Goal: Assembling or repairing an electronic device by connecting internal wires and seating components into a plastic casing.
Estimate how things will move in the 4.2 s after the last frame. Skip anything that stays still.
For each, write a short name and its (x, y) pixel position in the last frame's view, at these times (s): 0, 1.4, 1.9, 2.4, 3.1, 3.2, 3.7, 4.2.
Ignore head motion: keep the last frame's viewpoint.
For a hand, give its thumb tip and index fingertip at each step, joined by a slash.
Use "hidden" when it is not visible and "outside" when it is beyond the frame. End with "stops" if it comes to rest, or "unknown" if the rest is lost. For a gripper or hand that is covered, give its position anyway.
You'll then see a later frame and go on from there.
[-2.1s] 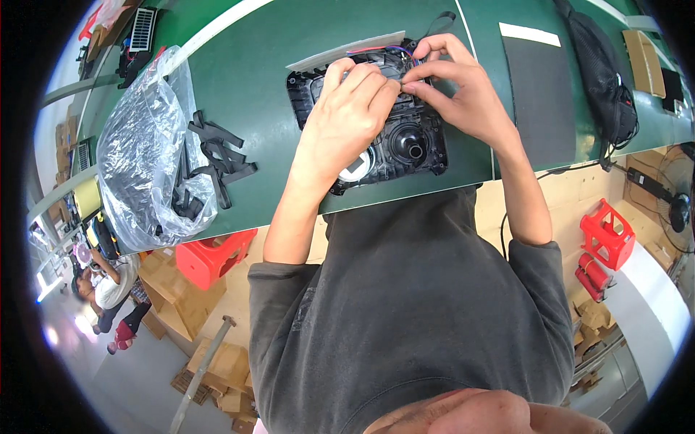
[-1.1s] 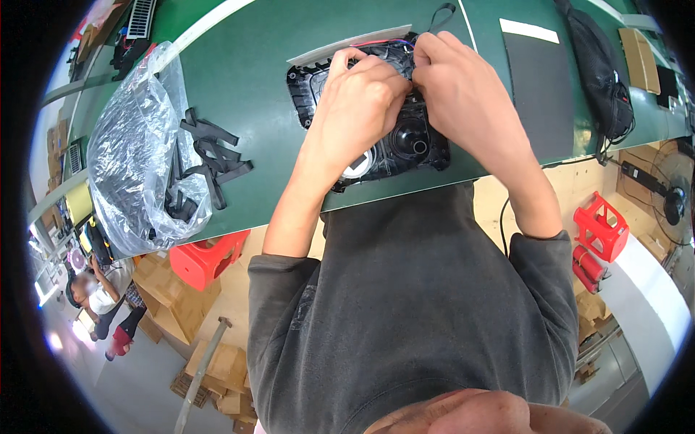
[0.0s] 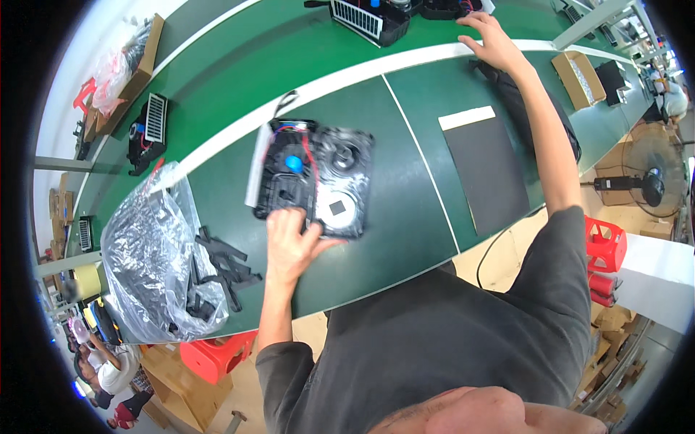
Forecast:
open black plastic speaker casing: (447, 8) (353, 238) (351, 240) (353, 239) (354, 240) stops
left hand: (335, 242)/(312, 229) (363, 293)/(344, 243) (356, 188)/(359, 169) (357, 182)/(354, 175) (358, 195)/(362, 173) (355, 195)/(360, 176) (356, 203)/(358, 190) (347, 209)/(354, 193)
right hand: (460, 37)/(458, 20) (416, 261)/(383, 237) (385, 195)/(382, 182) (384, 188)/(383, 180) (391, 191)/(384, 183) (392, 183)/(386, 178) (392, 191)/(378, 183) (394, 205)/(384, 191)

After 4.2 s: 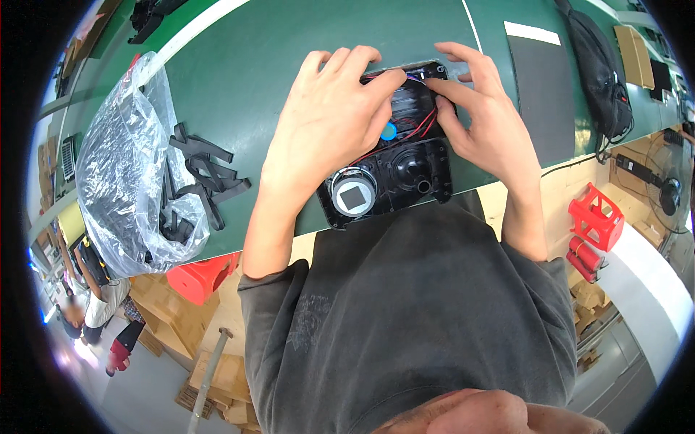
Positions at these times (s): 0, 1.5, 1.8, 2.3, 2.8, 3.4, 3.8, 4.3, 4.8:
open black plastic speaker casing: (384, 146) (388, 132) (394, 128) (380, 127) (380, 129) (378, 125) (379, 126) (380, 124) (393, 129)
small black adhesive strip: hidden hidden hidden (569, 49) (470, 69) (422, 82) (438, 76) (436, 77) (454, 85)
left hand: (382, 96)/(395, 76) (426, 197)/(415, 125) (424, 174)/(415, 106) (425, 123)/(417, 100) (416, 118)/(413, 106) (414, 119)/(414, 108) (419, 115)/(414, 109) stops
right hand: (443, 102)/(433, 82) (560, 45)/(562, 47) (562, 46)/(562, 46) (578, 45)/(583, 42) (492, 60)/(484, 44) (447, 84)/(431, 70) (454, 78)/(445, 61) (449, 77)/(442, 63) (462, 86)/(462, 74)

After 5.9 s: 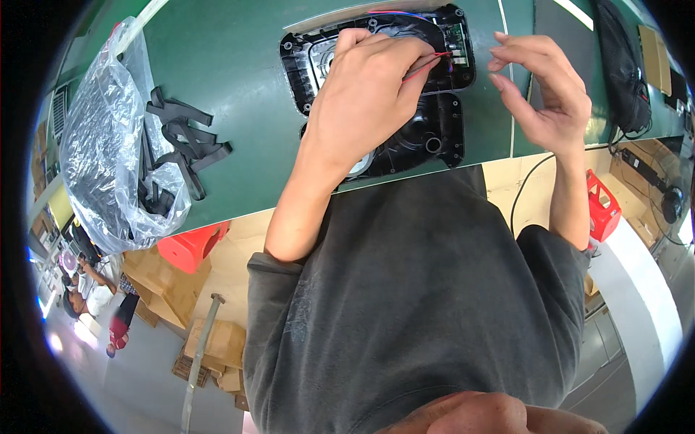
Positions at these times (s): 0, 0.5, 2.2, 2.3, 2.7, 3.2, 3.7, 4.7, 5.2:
small black adhesive strip: hidden hidden (435, 52) (435, 51) (438, 64) (441, 68) (438, 66) (435, 70) (436, 64)
left hand: (423, 69)/(428, 51) (428, 71)/(428, 49) (424, 73)/(423, 62) (423, 72)/(422, 62) (431, 84)/(429, 71) (421, 77)/(428, 67) (423, 72)/(431, 60) (419, 63)/(420, 53) (423, 63)/(423, 53)
right hand: (495, 75)/(484, 51) (478, 69)/(470, 46) (455, 40)/(446, 36) (455, 41)/(447, 37) (468, 58)/(458, 56) (451, 73)/(437, 66) (443, 74)/(435, 53) (443, 85)/(435, 64) (437, 74)/(440, 52)

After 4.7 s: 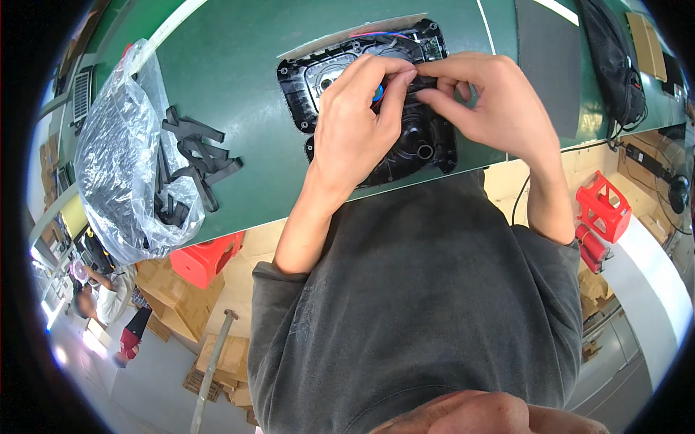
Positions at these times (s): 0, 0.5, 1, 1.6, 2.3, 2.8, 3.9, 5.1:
small black adhesive strip: (421, 81) (422, 76) (418, 79) (420, 71) (437, 80) (440, 85) (438, 92) hidden
left hand: (406, 77)/(406, 68) (410, 76)/(409, 67) (407, 77)/(411, 68) (411, 83)/(409, 75) (419, 93)/(426, 80) (422, 96)/(429, 87) (423, 98)/(428, 93) (216, 164)/(210, 153)
right hand: (430, 95)/(422, 77) (424, 85)/(426, 65) (427, 88)/(436, 84) (433, 84)/(427, 62) (452, 82)/(447, 68) (456, 90)/(450, 77) (455, 91)/(452, 81) (497, 68)/(485, 55)

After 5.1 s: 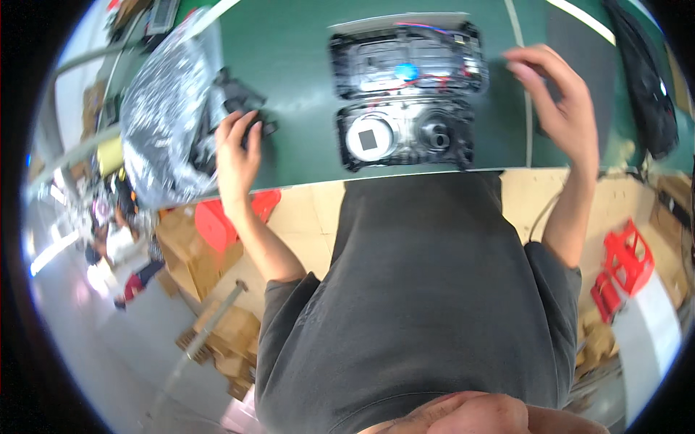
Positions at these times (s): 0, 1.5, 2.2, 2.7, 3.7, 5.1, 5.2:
black fabric loop strap: (254, 126) (490, 40) (469, 32) (471, 29) (493, 30) (500, 24) (502, 21)
left hand: (255, 126)/(251, 115) (458, 75)/(460, 58) (448, 53)/(450, 36) (442, 53)/(450, 40) (445, 58)/(468, 35) (354, 178)/(359, 111) (367, 175)/(364, 108)
right hand: (518, 67)/(507, 53) (500, 80)/(485, 38) (478, 38)/(475, 30) (483, 35)/(478, 25) (508, 34)/(501, 25) (555, 41)/(555, 7) (576, 39)/(576, 16)

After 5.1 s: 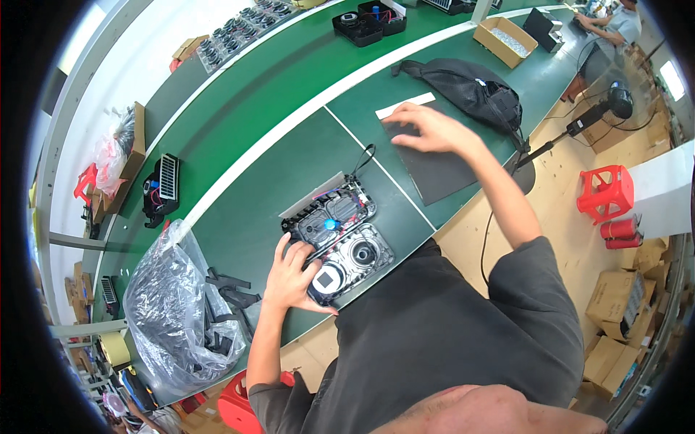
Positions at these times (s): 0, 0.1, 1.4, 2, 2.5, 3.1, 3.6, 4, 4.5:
open black plastic speaker casing: (338, 239) (337, 235) (256, 86) (277, 66) (277, 66) hidden hidden hidden hidden
open black plastic speaker casing: (369, 22) (369, 22) (396, 28) (356, 189) (335, 207) (322, 268) (299, 234) (299, 238) (294, 251)
left hand: (335, 314)/(315, 267) (342, 307)/(317, 264) (279, 106)/(254, 108) (317, 201)/(294, 181) (363, 266)/(323, 220) (314, 228)/(304, 210) (327, 200)/(321, 197) (325, 199)/(314, 198) (314, 208)/(308, 201)
right hand: (397, 142)/(384, 120) (407, 127)/(400, 110) (395, 79)/(395, 67) (400, 231)/(380, 220) (394, 223)/(371, 217) (350, 209)/(348, 186) (345, 194)/(343, 183) (338, 190)/(338, 184) (340, 189)/(334, 185)

